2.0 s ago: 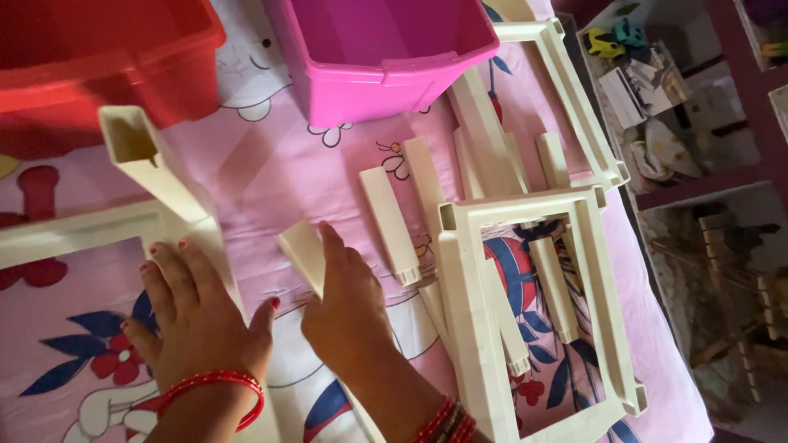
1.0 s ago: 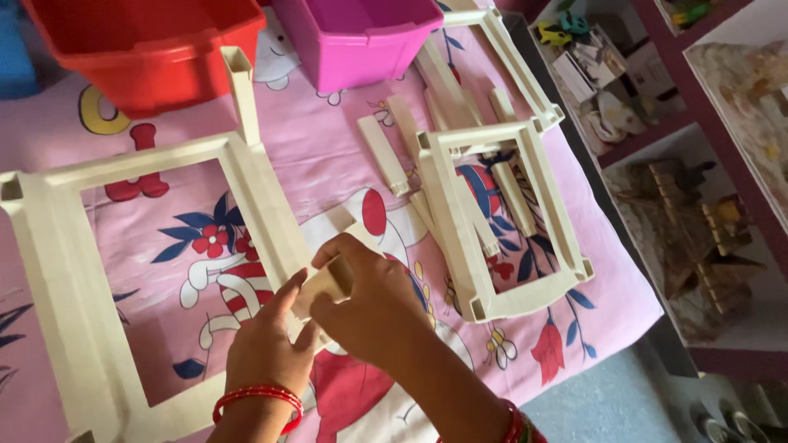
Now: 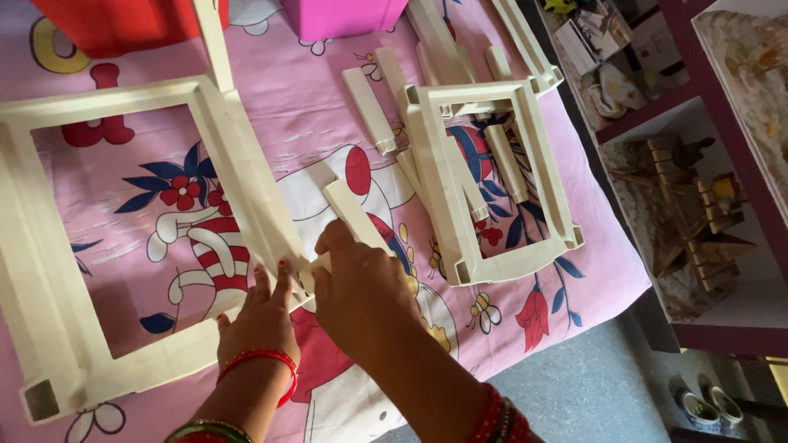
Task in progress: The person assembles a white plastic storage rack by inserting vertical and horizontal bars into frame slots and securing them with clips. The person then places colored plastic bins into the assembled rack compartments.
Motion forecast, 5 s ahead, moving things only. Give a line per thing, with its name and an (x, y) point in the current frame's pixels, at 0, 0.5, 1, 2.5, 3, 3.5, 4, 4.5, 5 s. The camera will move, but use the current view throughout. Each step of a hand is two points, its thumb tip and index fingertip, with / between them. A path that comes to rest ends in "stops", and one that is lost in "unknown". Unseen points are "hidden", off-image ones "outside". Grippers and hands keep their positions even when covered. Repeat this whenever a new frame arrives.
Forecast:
white plastic post: (356, 219) (356, 219) (356, 219) (325, 151) (104, 208) outside outside outside outside
left hand: (275, 330)/(283, 261) (281, 334)/(285, 264) (298, 329)/(276, 263) (338, 191)/(255, 158) (84, 201)/outside outside outside outside (76, 174)/(1, 121)
right hand: (319, 277)/(328, 256) (303, 288)/(309, 263) (320, 297)/(326, 209) (375, 224)/(340, 186) (265, 253)/(228, 232) outside outside outside outside

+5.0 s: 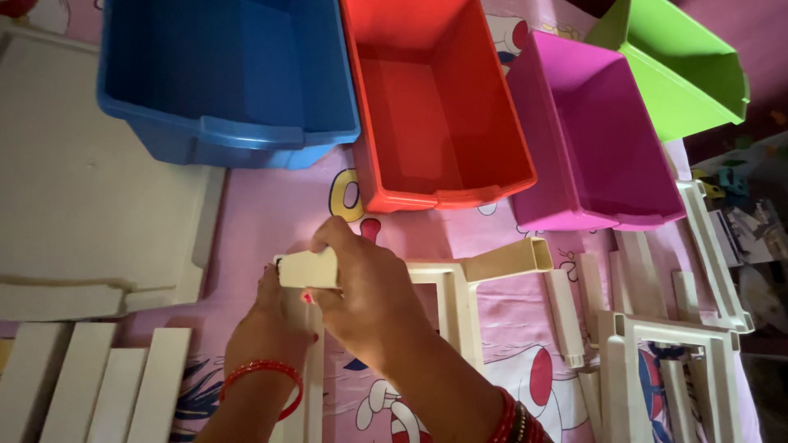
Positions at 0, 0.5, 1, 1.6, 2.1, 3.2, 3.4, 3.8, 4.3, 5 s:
white plastic post: (308, 269) (279, 258) stops
white plastic post: (565, 317) (565, 317) (565, 317) (565, 317) (565, 317) (565, 317) (565, 317) (555, 301) (566, 300) outside
left hand: (308, 335)/(267, 265) (308, 334)/(270, 273) (296, 319)/(285, 316) (306, 381)/(243, 309) (378, 432)/(327, 357) (530, 357)/(506, 307) (522, 349)/(503, 300) (513, 342)/(492, 299) (542, 318)/(491, 297) outside/(496, 410)
right hand: (310, 295)/(321, 257) (282, 274)/(282, 228) (271, 290)/(262, 235) (307, 388)/(324, 262) outside/(479, 387) (547, 367)/(558, 315) (536, 356)/(541, 306) (543, 352)/(537, 306) (557, 353)/(547, 318) outside/(573, 404)

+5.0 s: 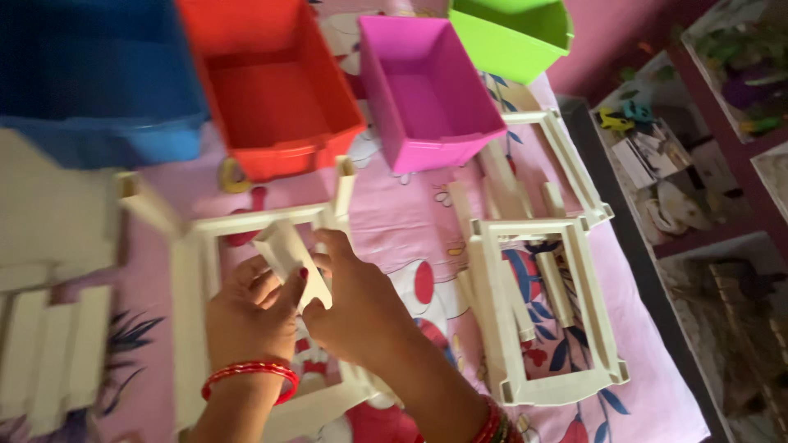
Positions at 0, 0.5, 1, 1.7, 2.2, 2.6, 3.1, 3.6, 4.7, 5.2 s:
white plastic post: (293, 262) (172, 412) outside outside outside outside outside outside (199, 423) (199, 423)
left hand: (303, 271)/(286, 258) outside/(155, 400) outside outside outside/(147, 437) outside/(151, 429) outside outside outside unknown
right hand: (314, 307)/(320, 232) outside/(163, 395) outside outside outside outside outside outside unknown

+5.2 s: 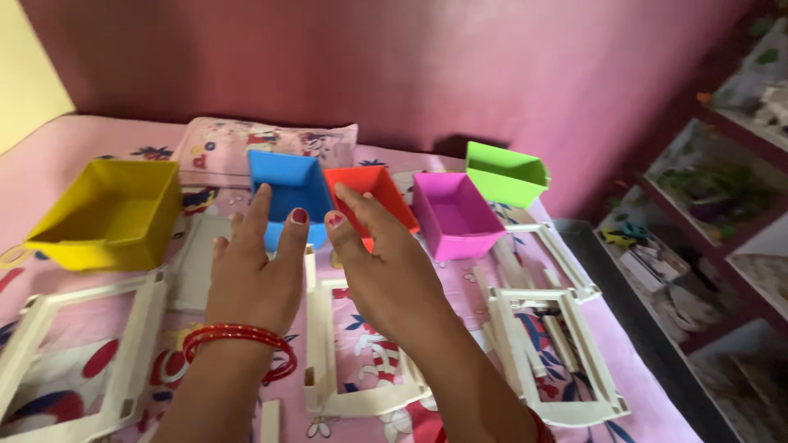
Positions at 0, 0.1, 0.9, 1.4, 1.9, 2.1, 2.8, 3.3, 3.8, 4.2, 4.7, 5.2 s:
white rectangular rack frame: (554, 353) (554, 353) (554, 353) (554, 353) (554, 353) (554, 353) (554, 353) (541, 367) (564, 356) (574, 334) (510, 297) (410, 318)
left hand: (303, 218)/(264, 187) (336, 223)/(292, 189) (603, 255)/(545, 215) (643, 256)/(600, 220) (650, 278)/(612, 248) (642, 298)/(606, 271) (608, 350)/(581, 324) (597, 370)/(568, 348) (603, 354)/(569, 342) (608, 335)/(575, 327) (598, 357)/(542, 336) (513, 361)/(466, 326)
right hand: (331, 221)/(341, 193) (371, 226)/(377, 194) (662, 257)/(643, 229) (676, 255)/(675, 230) (683, 287)/(681, 256) (674, 296)/(675, 271) (619, 349)/(614, 327) (600, 375)/(600, 358) (611, 355)/(613, 358) (628, 328)/(630, 323) (595, 314)/(591, 304) (504, 314)/(495, 345)

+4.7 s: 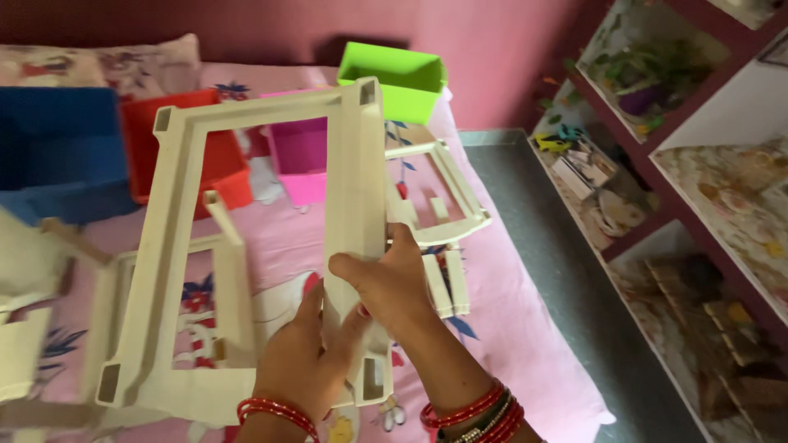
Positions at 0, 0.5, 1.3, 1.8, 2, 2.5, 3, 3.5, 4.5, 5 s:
white rectangular rack frame: (252, 246) (121, 300) (140, 298) (135, 295) (129, 295) (148, 294) (130, 302) (135, 298) (121, 305) (139, 292)
left hand: (361, 319)/(313, 291) (252, 338)/(201, 296) (234, 312)/(197, 313) (230, 311)/(195, 305) (231, 310)/(199, 314) (238, 314)/(205, 309) (231, 309)/(198, 320) (221, 321)/(183, 310) (205, 337)/(190, 299) (223, 312)/(223, 290)
right hand: (340, 263)/(370, 239) (219, 279)/(240, 316) (226, 340)/(231, 339) (228, 350)/(232, 349) (231, 348)/(236, 347) (234, 351)/(238, 350) (230, 351)/(241, 353) (232, 347)/(235, 349) (227, 350)/(236, 345) (253, 329)/(252, 316)

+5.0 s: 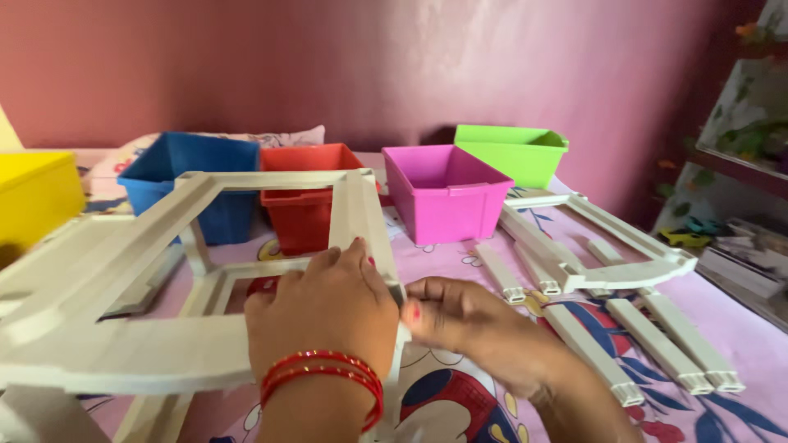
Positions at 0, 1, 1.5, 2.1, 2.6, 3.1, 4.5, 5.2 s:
white plastic post: (395, 363) (411, 346) (415, 350) (419, 358) (389, 367) (399, 359) (363, 314) (394, 361)
white rectangular rack frame: (222, 258) (265, 263) (264, 259) (264, 270) (260, 272) (258, 275) (266, 354) (293, 249)
left hand: (362, 271)/(354, 252) (419, 320)/(388, 262) (390, 311)/(377, 269) (419, 318)/(398, 268) (417, 316)/(393, 263) (360, 415)/(352, 384) (348, 425)/(347, 409) (318, 302)/(302, 215)
right hand: (410, 313)/(394, 309) (402, 342)/(384, 303) (401, 357)/(384, 306) (398, 356)/(387, 307) (365, 379)/(373, 379) (378, 368)/(371, 359) (334, 339)/(346, 325) (408, 317)/(366, 320)

